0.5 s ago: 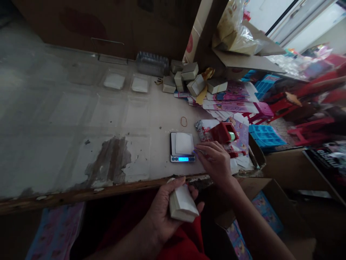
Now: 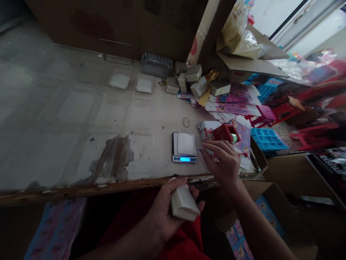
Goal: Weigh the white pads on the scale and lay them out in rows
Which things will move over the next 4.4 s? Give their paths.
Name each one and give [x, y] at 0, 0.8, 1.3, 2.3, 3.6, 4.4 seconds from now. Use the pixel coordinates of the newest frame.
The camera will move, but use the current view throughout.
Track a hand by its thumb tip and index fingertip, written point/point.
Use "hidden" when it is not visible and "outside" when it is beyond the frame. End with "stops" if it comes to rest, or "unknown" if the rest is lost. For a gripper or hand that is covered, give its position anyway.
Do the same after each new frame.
thick stack of white pads: [184, 203] [180, 199] [181, 197] [179, 199] [170, 213] [104, 173]
small stack of white pads: [186, 143] [186, 143] [186, 143] [186, 143] [185, 142] [168, 94]
left hand: [185, 179]/[186, 182] [180, 173]/[184, 178] [178, 170]/[186, 175] [177, 173]/[178, 179] [171, 185]/[171, 188] [102, 148]/[106, 152]
right hand: [203, 151]/[201, 146] [188, 205]/[182, 190] [193, 186]/[188, 178] [189, 151]/[188, 145] [186, 154]/[184, 151] [159, 96]/[160, 99]

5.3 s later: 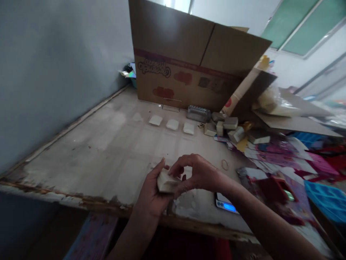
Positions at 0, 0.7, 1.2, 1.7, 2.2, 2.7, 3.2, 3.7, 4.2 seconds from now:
thick stack of white pads: [168, 183] [221, 207] [230, 211] [228, 211] [224, 207] [218, 209] [219, 211] [226, 218] [235, 232]
small stack of white pads: hidden hidden hidden [236, 203] [236, 183] [235, 188] stops
left hand: [166, 160]/[167, 167] [212, 180]/[210, 189] [220, 182]/[219, 191] [225, 184]/[228, 188] [221, 182]/[220, 189] [216, 185]/[215, 190] [217, 189]/[216, 194] [225, 194]/[222, 198] [234, 206]/[238, 208]
right hand: [177, 196]/[172, 176] [238, 207]/[228, 200] [249, 217]/[236, 207] [245, 209]/[237, 206] [243, 194]/[238, 190] [239, 198]/[237, 194] [261, 197]/[258, 192] [256, 223]/[254, 215] [247, 240]/[241, 227]

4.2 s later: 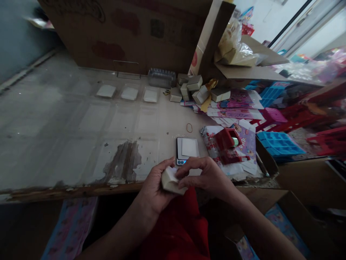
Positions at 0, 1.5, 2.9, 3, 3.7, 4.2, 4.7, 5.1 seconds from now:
thick stack of white pads: [173, 181] [180, 191] [185, 197] [185, 198] [181, 196] [182, 200] stops
left hand: [178, 160]/[182, 162] [182, 169]/[182, 172] [184, 171]/[185, 181] [184, 172]/[185, 181] [182, 171]/[181, 179] [184, 173]/[184, 181] [184, 174]/[186, 183] [185, 174]/[186, 180]
right hand: [178, 185]/[177, 176] [209, 156]/[207, 154] [193, 203]/[193, 198] [193, 204]/[193, 200] [206, 144]/[206, 144] [189, 154]/[188, 155] [189, 152]/[188, 153] [199, 145]/[198, 147]

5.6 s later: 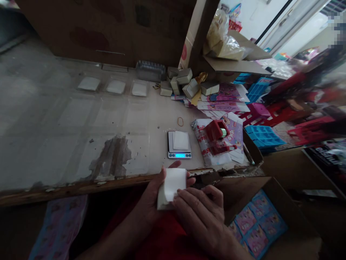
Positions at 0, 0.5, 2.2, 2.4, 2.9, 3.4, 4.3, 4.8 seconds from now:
thick stack of white pads: [169, 192] [168, 191] outside outside [18, 150] [111, 165] [144, 156] [153, 154]
small stack of white pads: [181, 140] [181, 140] [75, 60] [56, 63] [59, 78] stops
small stack of white pads: hidden hidden hidden hidden hidden hidden [146, 148] [156, 145]
left hand: [168, 167]/[178, 165] [170, 172]/[174, 172] outside outside outside/[10, 132] [108, 136]/[111, 147] [140, 132]/[140, 143] [149, 131]/[152, 137]
right hand: [183, 213]/[174, 204] [172, 205]/[173, 204] [67, 54]/[71, 57] [49, 64]/[46, 63] outside [113, 169]/[120, 159] [150, 154]/[151, 154] [163, 145]/[163, 151]

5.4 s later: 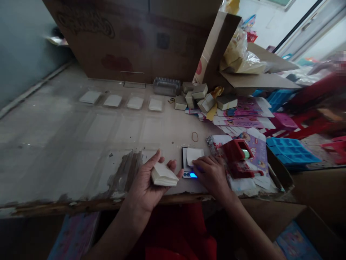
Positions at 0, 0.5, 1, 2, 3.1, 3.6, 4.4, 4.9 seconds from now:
thick stack of white pads: [164, 176] [171, 186] [180, 231] [184, 228] [185, 233] [185, 236] [163, 240] [20, 213]
small stack of white pads: [195, 156] [194, 159] [194, 159] [194, 159] [194, 159] [194, 159] [193, 154] [108, 100]
left hand: [162, 153]/[160, 159] [174, 162]/[171, 169] [190, 201]/[190, 211] [186, 194]/[183, 202] [191, 202]/[188, 210] [188, 202]/[185, 206] [169, 211]/[164, 210] [24, 180]/[24, 185]
right hand: [194, 167]/[192, 164] [183, 195]/[184, 184] [187, 253]/[186, 236] [222, 166]/[219, 166] [191, 251]/[193, 232] [197, 207]/[197, 197] [197, 162]/[192, 156] [103, 109]/[108, 111]

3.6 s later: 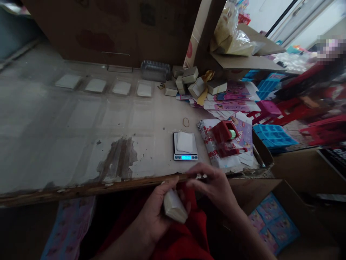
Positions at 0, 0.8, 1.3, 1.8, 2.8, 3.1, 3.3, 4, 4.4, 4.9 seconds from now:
thick stack of white pads: [175, 207] [155, 211] outside outside [122, 183] [150, 174] [159, 169] [156, 163] [163, 180] [175, 199]
small stack of white pads: [185, 142] [184, 138] [88, 81] [20, 78] [33, 79] stops
small stack of white pads: hidden hidden hidden hidden hidden [149, 162] [161, 158] [186, 139] [186, 142] [186, 142]
left hand: [178, 178]/[175, 182] [159, 187]/[155, 187] outside outside [118, 149]/[121, 161] [148, 145]/[151, 153] [158, 142]/[162, 147] [156, 140]/[155, 145] [164, 156]/[161, 160] [181, 174]/[177, 177]
right hand: [186, 181]/[186, 173] [188, 145]/[183, 140] [81, 90]/[88, 93] [6, 70]/[11, 65] [127, 191]/[128, 174] [158, 170]/[154, 164] [166, 155]/[160, 149] [192, 151]/[183, 145] [199, 150]/[196, 146] [205, 148]/[202, 142]

